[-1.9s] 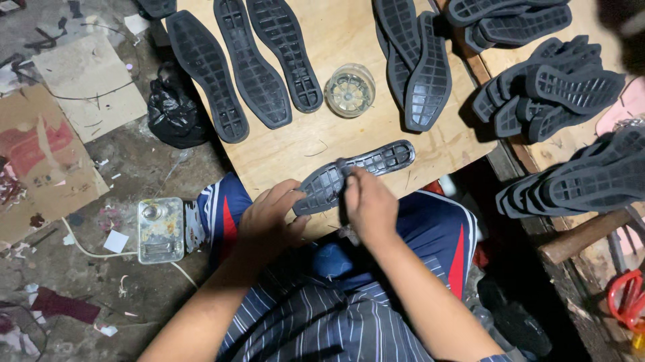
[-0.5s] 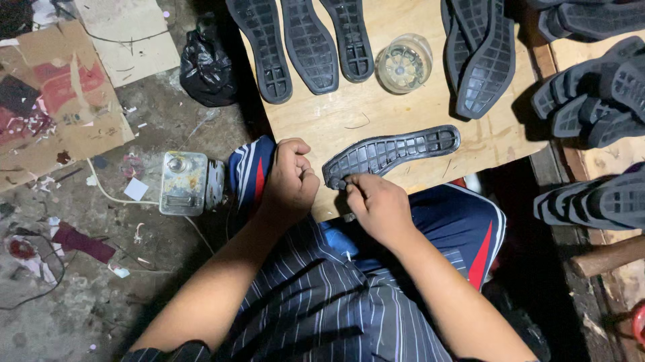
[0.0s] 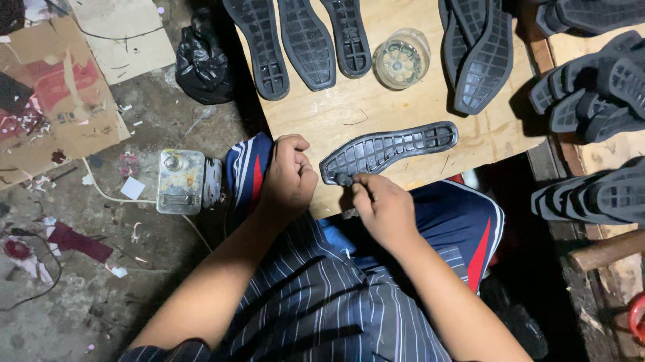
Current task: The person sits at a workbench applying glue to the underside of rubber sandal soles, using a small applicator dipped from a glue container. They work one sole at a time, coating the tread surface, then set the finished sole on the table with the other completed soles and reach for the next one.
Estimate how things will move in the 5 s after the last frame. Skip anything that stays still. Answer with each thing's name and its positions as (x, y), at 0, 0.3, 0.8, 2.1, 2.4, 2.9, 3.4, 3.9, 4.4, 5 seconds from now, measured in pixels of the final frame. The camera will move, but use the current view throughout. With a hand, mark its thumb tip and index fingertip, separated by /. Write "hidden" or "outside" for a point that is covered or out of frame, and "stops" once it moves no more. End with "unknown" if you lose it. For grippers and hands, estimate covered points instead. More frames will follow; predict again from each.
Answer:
small glue applicator: (347, 181) (387, 175) (428, 143) (384, 174) (380, 175) (346, 186) (331, 176) (351, 149) (404, 135) (457, 130)
left hand: (305, 167)/(305, 145) (309, 171)/(313, 151) (327, 183)/(325, 155) (332, 188)/(333, 155) (331, 186)/(333, 156) (311, 169)/(318, 144) (305, 164)/(312, 140) (313, 170)/(311, 142) (327, 178)/(319, 146) (325, 179)/(321, 147)
right hand: (353, 189)/(354, 182) (394, 179)/(394, 173) (438, 152)/(440, 142) (397, 177)/(401, 172) (389, 182)/(393, 177) (355, 192)/(361, 184) (335, 182)/(341, 172) (358, 156)/(365, 151) (407, 142)/(415, 142) (459, 135)/(465, 138)

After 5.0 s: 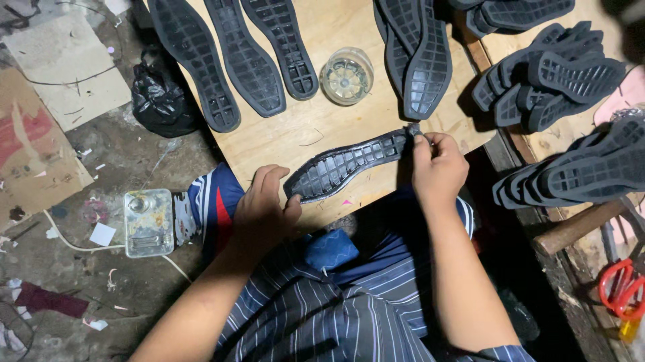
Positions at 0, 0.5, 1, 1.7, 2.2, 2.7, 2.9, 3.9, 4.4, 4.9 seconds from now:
black rubber sole: (351, 163) (349, 163) (349, 163) (350, 164) (349, 163) (349, 162) (349, 162) (350, 163) (356, 166) (357, 125)
small glue applicator: (415, 133) (419, 145) (425, 151) (393, 159) (411, 148) (391, 151) (321, 190) (422, 154) (444, 168) (457, 167)
left hand: (295, 199)/(285, 169) (295, 200)/(285, 170) (296, 200)/(285, 171) (296, 198)/(286, 171) (296, 200)/(288, 172) (295, 199)/(288, 172) (284, 195)/(283, 169) (300, 198)/(288, 165) (304, 200)/(303, 181) (330, 143)/(331, 113)
right hand: (417, 138)/(424, 139) (429, 149)/(434, 150) (428, 156)/(433, 157) (392, 167)/(399, 163) (416, 152)/(422, 152) (393, 155)/(397, 155) (329, 189)/(332, 183) (429, 161)/(433, 162) (453, 177)/(452, 176) (464, 177)/(459, 176)

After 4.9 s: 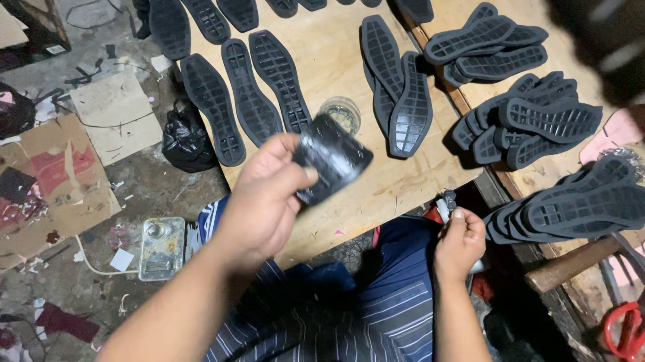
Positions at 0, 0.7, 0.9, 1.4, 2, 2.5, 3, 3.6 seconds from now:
black rubber sole: (331, 159) (301, 60) (299, 72) (303, 77) (317, 74) (314, 69) stops
small glue applicator: (450, 202) (436, 191) (389, 150) (366, 102) (390, 149) (389, 149) (393, 150) (403, 169)
clear round glue container: (342, 114) (342, 114) (342, 114) (341, 125) (364, 172) (361, 172) (350, 170) (350, 170)
left hand: (309, 174)/(311, 149) (297, 87)/(294, 70) (291, 106)/(290, 94) (291, 124)/(289, 111) (335, 123)/(322, 114) (342, 119)/(335, 119) (369, 91)/(362, 84) (401, 130)/(390, 112)
right hand: (457, 212)/(454, 212) (433, 210)/(435, 203) (388, 171)/(389, 160) (366, 123)/(367, 115) (388, 173)/(391, 163) (384, 173)/(389, 164) (345, 197)/(387, 150) (394, 189)/(398, 179)

